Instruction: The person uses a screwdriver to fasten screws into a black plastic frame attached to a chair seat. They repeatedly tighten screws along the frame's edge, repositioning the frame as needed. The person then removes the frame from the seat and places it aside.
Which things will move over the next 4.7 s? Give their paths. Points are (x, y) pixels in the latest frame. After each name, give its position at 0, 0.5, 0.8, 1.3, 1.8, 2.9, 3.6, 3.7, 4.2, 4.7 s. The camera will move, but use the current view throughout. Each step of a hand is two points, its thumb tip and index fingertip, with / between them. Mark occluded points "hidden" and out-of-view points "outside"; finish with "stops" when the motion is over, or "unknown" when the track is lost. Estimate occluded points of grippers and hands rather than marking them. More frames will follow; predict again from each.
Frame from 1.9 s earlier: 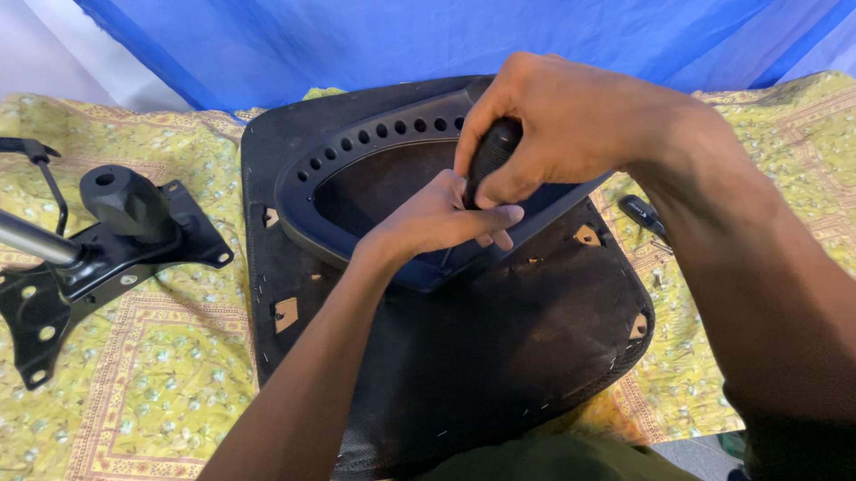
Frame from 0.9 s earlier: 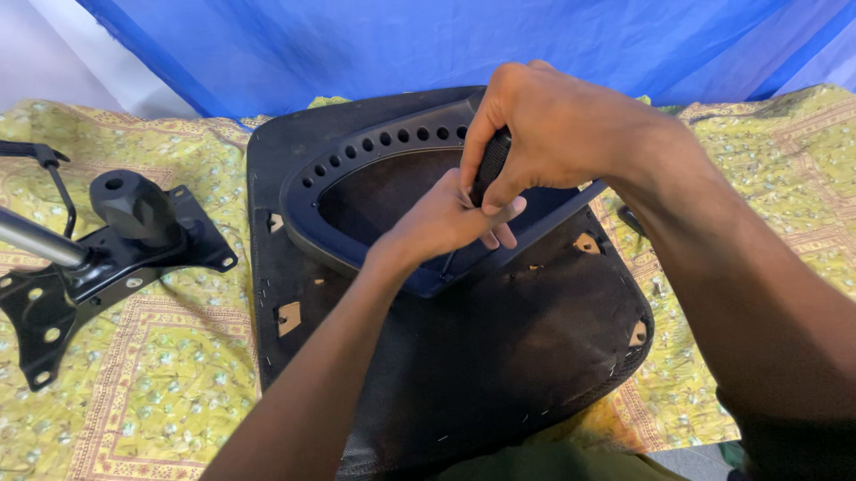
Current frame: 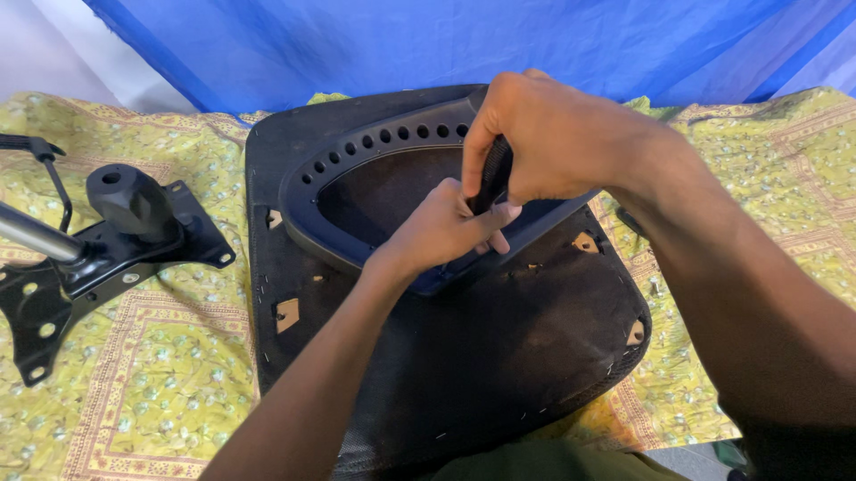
black-handled screwdriver: (483, 199) (473, 197) (471, 201) (466, 199) (457, 181) (468, 192) (451, 193) (454, 197) (462, 215) (453, 207)
left hand: (520, 209)/(507, 227) (505, 203)/(500, 207) (509, 216)/(501, 220) (503, 204)/(500, 204) (486, 184)/(475, 206) (499, 196)/(502, 204) (473, 198)/(471, 219) (476, 197)/(478, 216) (488, 234)/(481, 236) (475, 208)/(465, 231)
right hand: (519, 193)/(473, 183) (427, 143)/(457, 156) (452, 148)/(469, 176) (430, 124)/(464, 156) (422, 110)/(439, 119) (436, 111)/(464, 150) (415, 100)/(425, 123) (415, 102)/(444, 137) (422, 173)/(460, 207) (426, 131)/(463, 157)

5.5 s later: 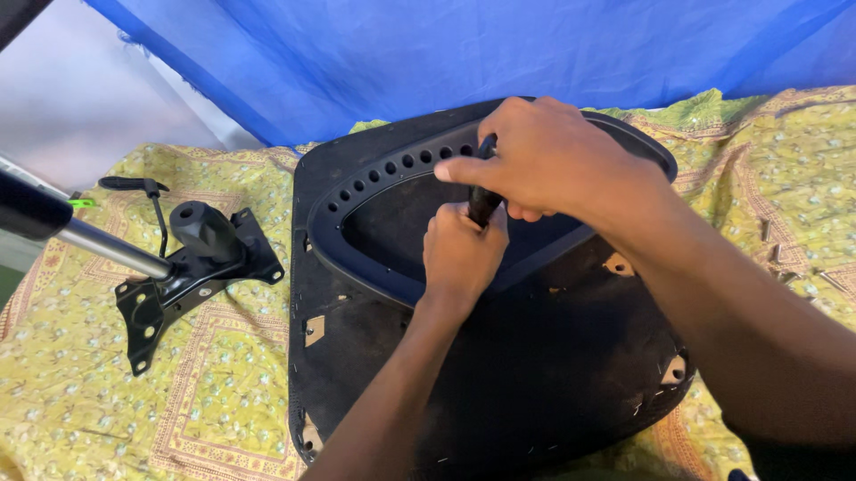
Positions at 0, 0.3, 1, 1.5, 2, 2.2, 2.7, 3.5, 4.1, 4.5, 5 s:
black-handled screwdriver: (480, 212) (487, 217) (475, 228) (477, 229) (472, 232) (487, 239) (493, 229) (484, 221) (491, 225) (492, 222) (497, 220)
left hand: (505, 211)/(498, 237) (529, 233)/(521, 243) (507, 229)/(514, 230) (501, 228)/(505, 236) (504, 239)/(512, 243) (523, 252)/(515, 253) (520, 223)/(511, 244) (510, 217)/(511, 239) (538, 236)/(534, 235) (521, 216)/(516, 241) (535, 227)/(531, 235)
right hand: (458, 173)/(507, 191) (484, 224)/(493, 200) (452, 226)/(469, 218) (469, 248)/(468, 208) (479, 236)/(477, 221) (515, 242)/(469, 235) (466, 177)/(514, 199) (459, 185)/(513, 206) (488, 237)/(462, 215) (467, 190)/(515, 200) (524, 233)/(496, 218)

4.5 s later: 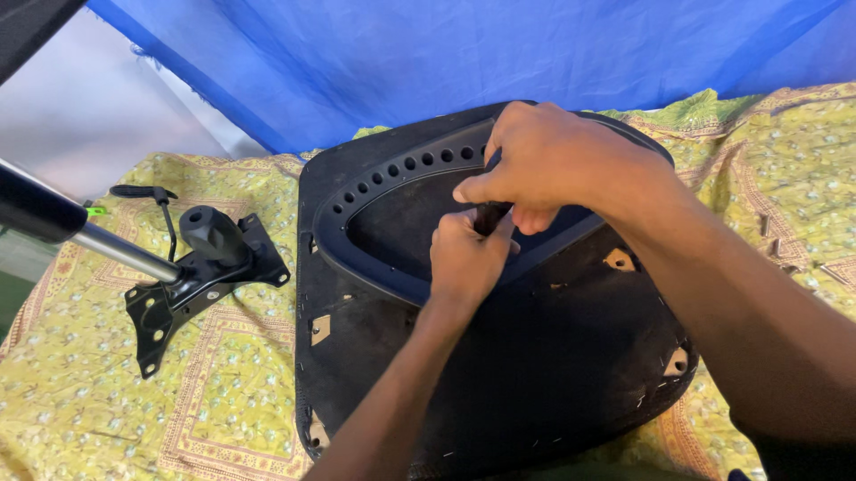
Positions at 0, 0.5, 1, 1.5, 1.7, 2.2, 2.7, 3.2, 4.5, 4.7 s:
black-handled screwdriver: (487, 220) (491, 219) (477, 221) (483, 222) (482, 220) (475, 225) (473, 219) (466, 206) (472, 213) (464, 200)
left hand: (515, 215)/(512, 239) (529, 225)/(526, 233) (523, 238)/(522, 232) (521, 219)/(524, 225) (522, 220)/(525, 217) (516, 214)/(519, 221) (506, 228)/(506, 237) (499, 212)/(494, 225) (510, 228)/(510, 236) (499, 201)/(495, 220)
right hand: (459, 189)/(507, 198) (516, 230)/(489, 216) (469, 228)/(480, 212) (446, 201)/(498, 189) (456, 205)/(492, 193) (459, 216)/(468, 180) (424, 170)/(463, 191) (420, 146)/(445, 151) (428, 160)/(469, 184) (426, 148)/(442, 140)

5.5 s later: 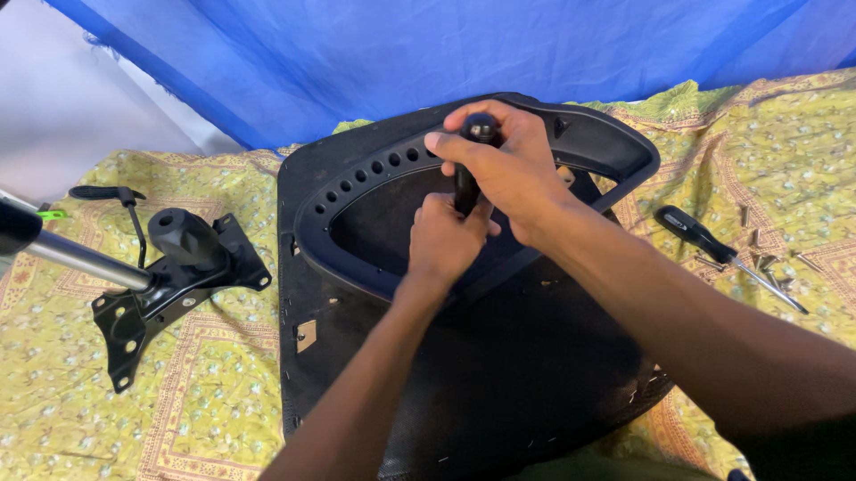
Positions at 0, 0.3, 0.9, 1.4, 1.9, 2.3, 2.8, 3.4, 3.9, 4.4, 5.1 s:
black-handled screwdriver: (464, 202) (476, 210) (471, 205) (476, 210) (467, 203) (465, 205) (458, 214) (465, 210) (466, 214) (463, 212) (447, 205)
left hand: (498, 198)/(493, 217) (512, 213)/(509, 223) (493, 206)/(489, 231) (511, 222)/(502, 225) (501, 201)/(500, 218) (506, 200)/(499, 208) (500, 224)/(486, 228) (503, 216)/(508, 216) (504, 224)/(503, 227) (507, 224)/(492, 222) (485, 205)/(480, 198)
right hand: (434, 142)/(449, 138) (438, 147)/(478, 161) (437, 136)/(456, 139) (451, 142)/(491, 173) (427, 151)/(462, 153) (431, 142)/(452, 177) (442, 212)/(452, 191) (439, 184)/(468, 184) (459, 226)/(438, 200) (468, 217)/(459, 201) (400, 184)/(429, 159)

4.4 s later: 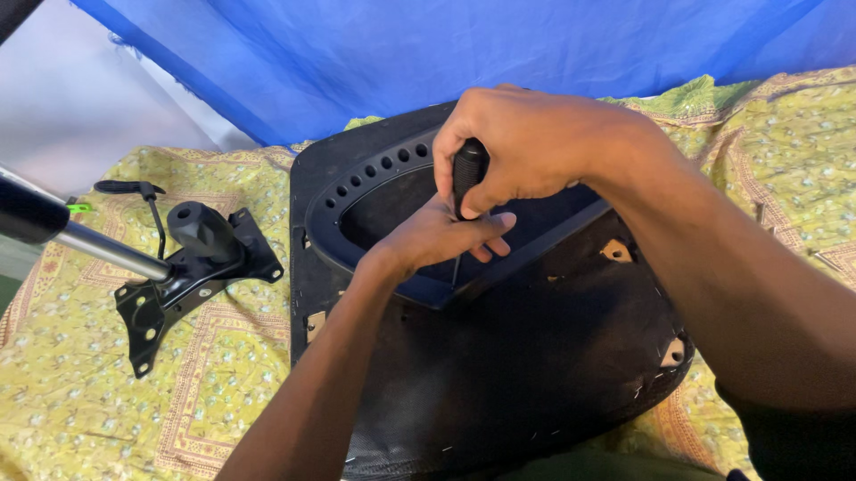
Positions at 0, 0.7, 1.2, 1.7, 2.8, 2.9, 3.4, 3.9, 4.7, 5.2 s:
black-handled screwdriver: (464, 210) (449, 202) (449, 201) (465, 213) (461, 207) (464, 210) (465, 209) (466, 203) (464, 209) (460, 203)
left hand: (509, 221)/(496, 219) (488, 202)/(483, 195) (479, 197)/(485, 215) (500, 228)/(499, 231) (489, 207)/(483, 227) (493, 209)/(483, 227) (502, 215)/(502, 223) (501, 201)/(507, 214) (506, 212)/(507, 206) (491, 204)/(485, 222)
right hand: (467, 215)/(458, 199) (400, 182)/(429, 156) (408, 146)/(421, 148) (421, 157)/(473, 183) (421, 134)/(440, 139) (416, 141)/(447, 141) (415, 157)/(448, 178) (422, 142)/(453, 160) (418, 158)/(449, 180) (417, 142)/(438, 150)

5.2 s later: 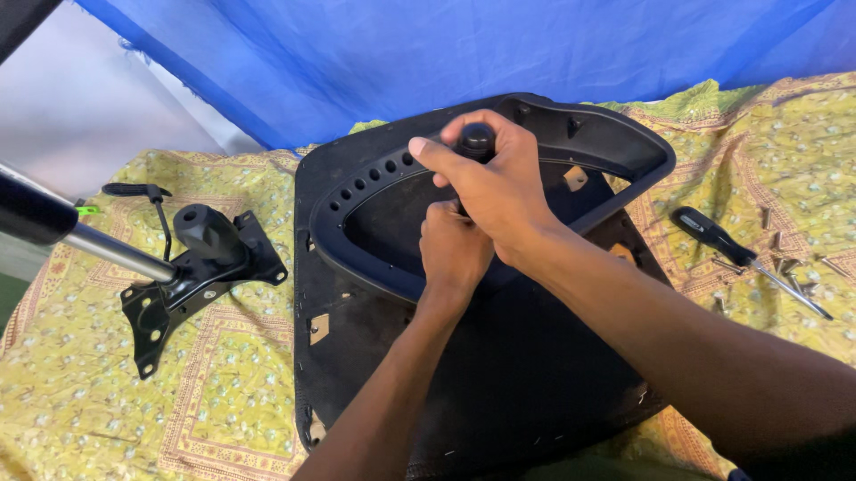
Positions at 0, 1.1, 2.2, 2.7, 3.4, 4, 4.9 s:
left hand: (496, 210)/(491, 227) (511, 233)/(504, 239) (504, 208)/(496, 228) (504, 221)/(507, 224) (507, 238)/(508, 240) (510, 224)/(504, 224) (512, 224)/(514, 226)
right hand: (423, 148)/(444, 156) (440, 173)/(482, 194) (448, 131)/(467, 149) (423, 157)/(465, 185) (424, 170)/(460, 191) (442, 150)/(479, 170) (433, 168)/(465, 189)

